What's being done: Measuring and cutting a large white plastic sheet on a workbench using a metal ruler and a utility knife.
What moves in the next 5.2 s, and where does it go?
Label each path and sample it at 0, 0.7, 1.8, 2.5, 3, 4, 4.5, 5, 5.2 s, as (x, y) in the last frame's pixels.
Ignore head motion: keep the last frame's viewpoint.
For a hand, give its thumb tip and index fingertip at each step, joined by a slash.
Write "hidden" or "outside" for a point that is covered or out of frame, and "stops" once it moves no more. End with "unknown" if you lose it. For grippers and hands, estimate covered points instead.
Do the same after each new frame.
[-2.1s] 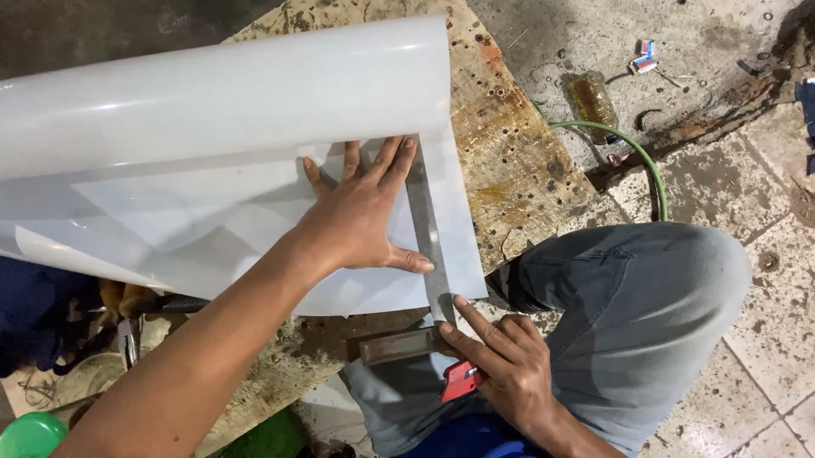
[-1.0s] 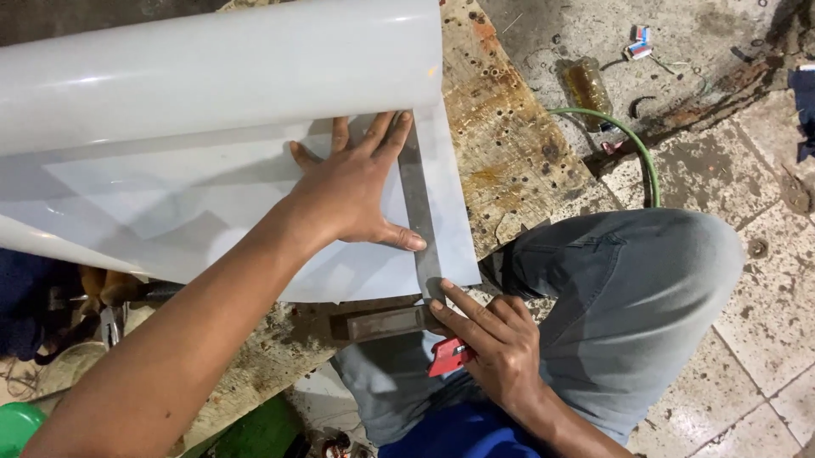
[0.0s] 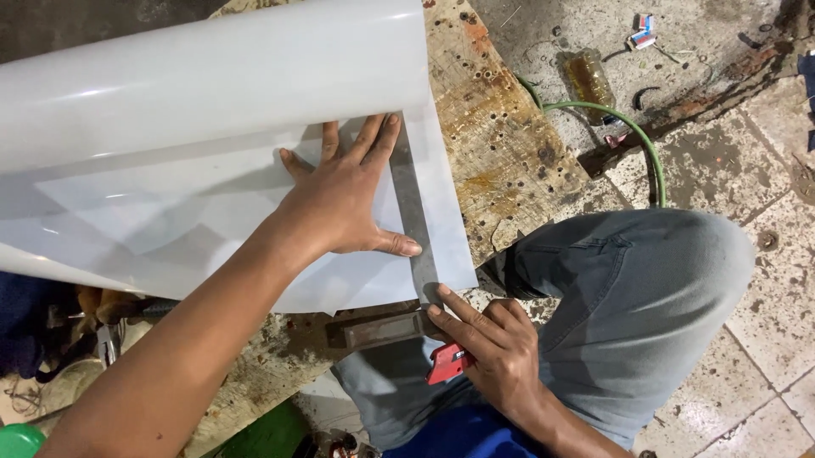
large white plastic sheet: (232, 150) (249, 146) (249, 149) (257, 154) (259, 153) (252, 155) (245, 161) stops
left hand: (419, 257)/(393, 114) (420, 254)/(392, 115) (420, 257)/(393, 118) (420, 257)/(390, 118) (420, 258)/(389, 119) (420, 258)/(390, 119) (417, 259)/(395, 142) stops
right hand: (461, 319)/(433, 303) (456, 320)/(437, 302) (444, 326)/(437, 302) (462, 314)/(439, 301) (452, 319)/(438, 303) (485, 317)/(438, 303) (484, 319)/(440, 302) (454, 322)/(437, 304) (464, 317)/(439, 303)

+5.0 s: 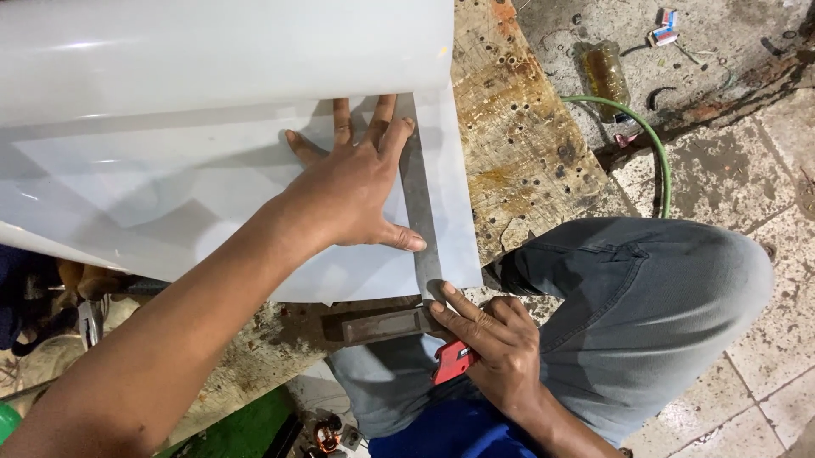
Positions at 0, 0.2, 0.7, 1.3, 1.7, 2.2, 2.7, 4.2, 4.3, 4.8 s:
large white plastic sheet: (239, 135) (238, 135) (237, 134) (187, 144) (181, 142) (190, 139) (205, 143) (187, 142) (187, 138) (208, 136)
red utility knife: (453, 361) (454, 361) (455, 359) (538, 174) (460, 153) (447, 158) (432, 164) (442, 179) (440, 164) (435, 169)
left hand: (422, 253)/(405, 123) (422, 251)/(405, 120) (422, 251)/(406, 116) (415, 259)/(398, 116) (417, 260)/(399, 110) (419, 255)/(400, 108) (400, 240)/(405, 112) (425, 264)/(403, 106) (422, 271)/(405, 113) (418, 279)/(413, 119)
right hand: (455, 320)/(438, 300) (464, 314)/(441, 300) (460, 316)/(441, 298) (552, 166)/(524, 139) (461, 160)/(457, 123) (436, 167)/(433, 128) (423, 174)/(414, 136) (440, 187)/(428, 144) (439, 173)/(430, 128) (427, 180)/(413, 138)

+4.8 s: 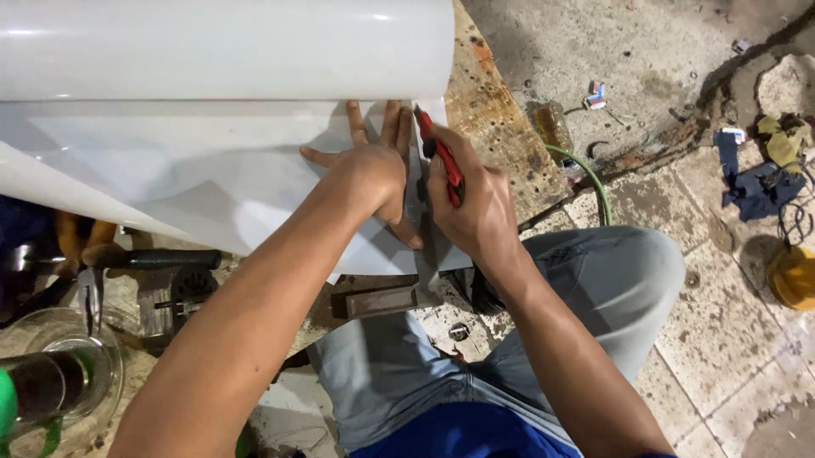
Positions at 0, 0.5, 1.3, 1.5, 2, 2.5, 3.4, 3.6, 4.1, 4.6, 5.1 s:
large white plastic sheet: (237, 125) (247, 132) (249, 126) (249, 124) (213, 114) (202, 92) (230, 128) (236, 88) (254, 72) (265, 81) (333, 79)
metal L-shaped ruler: (420, 221) (418, 221) (421, 219) (422, 223) (421, 215) (751, 252) (472, 163) (455, 122) (414, 142) (447, 141) (527, 107)
red utility knife: (441, 155) (496, 400) (502, 268) (522, 263) (424, 314) (775, 322) (504, 261) (518, 213) (458, 238) (489, 238) (550, 206)
left hand: (415, 263)/(412, 129) (423, 252)/(405, 110) (421, 249)/(408, 108) (424, 249)/(408, 109) (394, 150)/(400, 115) (403, 158)/(386, 54) (388, 185)/(407, 96) (412, 152)/(401, 115) (313, 257)/(362, 173) (335, 263)/(333, 187) (379, 224)/(381, 160)
right hand: (434, 164)/(424, 129) (491, 363)/(471, 317) (463, 252)/(478, 283) (483, 249)/(487, 281) (421, 292)/(401, 267) (726, 263)/(679, 270) (475, 253)/(484, 205) (496, 206)/(493, 179) (450, 235)/(447, 205) (467, 255)/(468, 213) (522, 212)/(535, 178)

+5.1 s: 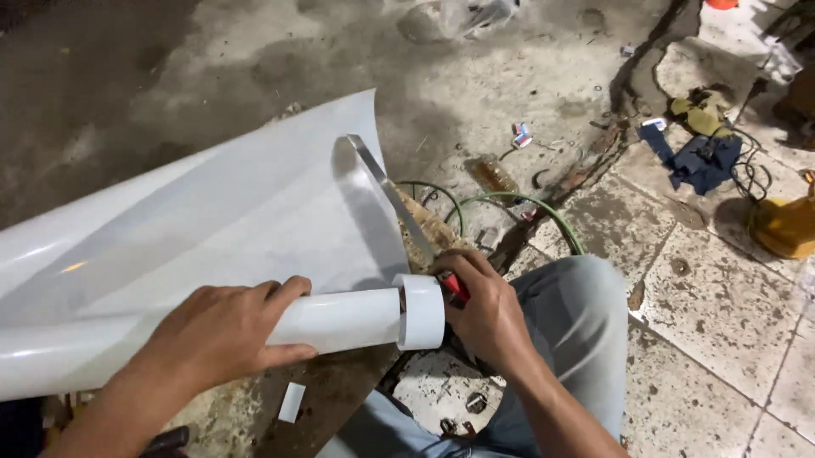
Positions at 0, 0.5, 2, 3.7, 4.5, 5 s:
large white plastic sheet: (236, 254) (192, 288) (189, 302) (332, 210) (265, 258) (187, 312)
metal L-shaped ruler: (402, 214) hidden (364, 309) hidden hidden (374, 322)
red utility knife: (453, 285) (445, 307) (394, 390) hidden hidden (412, 424)
left hand: (310, 354)/(299, 297) (303, 361)/(290, 301) (325, 326)/(295, 242) (335, 230)/(344, 218) unknown
right hand: (433, 297)/(430, 266) (410, 320)/(412, 283) (378, 424)/(380, 371) unknown

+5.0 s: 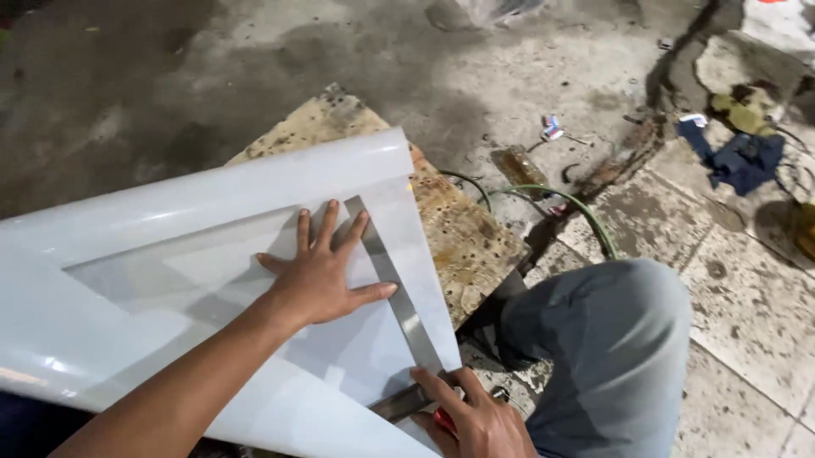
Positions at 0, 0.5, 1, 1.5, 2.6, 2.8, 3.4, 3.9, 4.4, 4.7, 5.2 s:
large white plastic sheet: (229, 299) (220, 299) (230, 302) (243, 297) (241, 303) (239, 308) (242, 308) (245, 310) (238, 314) (241, 313) (247, 313)
metal L-shaped ruler: (406, 316) (386, 308) (386, 332) stops
red utility knife: (444, 419) (420, 403) (416, 425) (414, 435) (416, 431) stops
left hand: (397, 288)/(366, 213) (376, 283)/(362, 211) (381, 320)/(371, 234) (379, 326)/(371, 231) (381, 331)/(368, 231) (380, 332)/(368, 232) (380, 332)/(367, 231) (382, 332)/(368, 231) (382, 331)/(367, 230) (381, 339)/(366, 229) (383, 342)/(367, 230)
right hand: (424, 413)/(414, 367) (394, 422)/(385, 363) (390, 451)/(379, 386) (401, 437)/(378, 391) (402, 436)/(381, 392) (404, 434)/(381, 393) stops

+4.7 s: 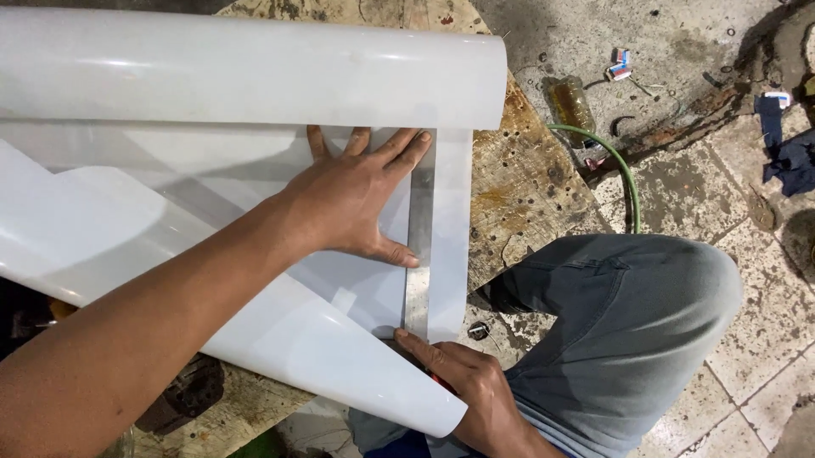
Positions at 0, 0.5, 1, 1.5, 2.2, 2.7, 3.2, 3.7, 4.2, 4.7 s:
large white plastic sheet: (250, 204) (258, 205) (239, 203) (236, 215) (233, 206) (238, 201) (246, 198) (233, 209) (241, 206) (245, 199)
red utility knife: (437, 378) (439, 381) (627, 331) (535, 210) (472, 188) (458, 189) (459, 306) (516, 305) (464, 224) (442, 261)
left hand: (416, 275)/(427, 134) (418, 279)/(428, 136) (422, 276)/(430, 131) (413, 271)/(425, 137) (407, 267)/(415, 145) (379, 257)/(424, 145) (423, 275)/(428, 133) (425, 277)/(431, 145) (373, 223)/(419, 177) (411, 230)/(429, 161)
right hand: (422, 376)/(405, 333) (422, 376)/(407, 334) (604, 297)/(580, 266) (571, 201)/(534, 174) (477, 198)/(473, 167) (459, 192)/(454, 162) (460, 321)/(461, 282) (517, 321)/(521, 281) (458, 231)/(460, 199) (436, 273)/(437, 238)

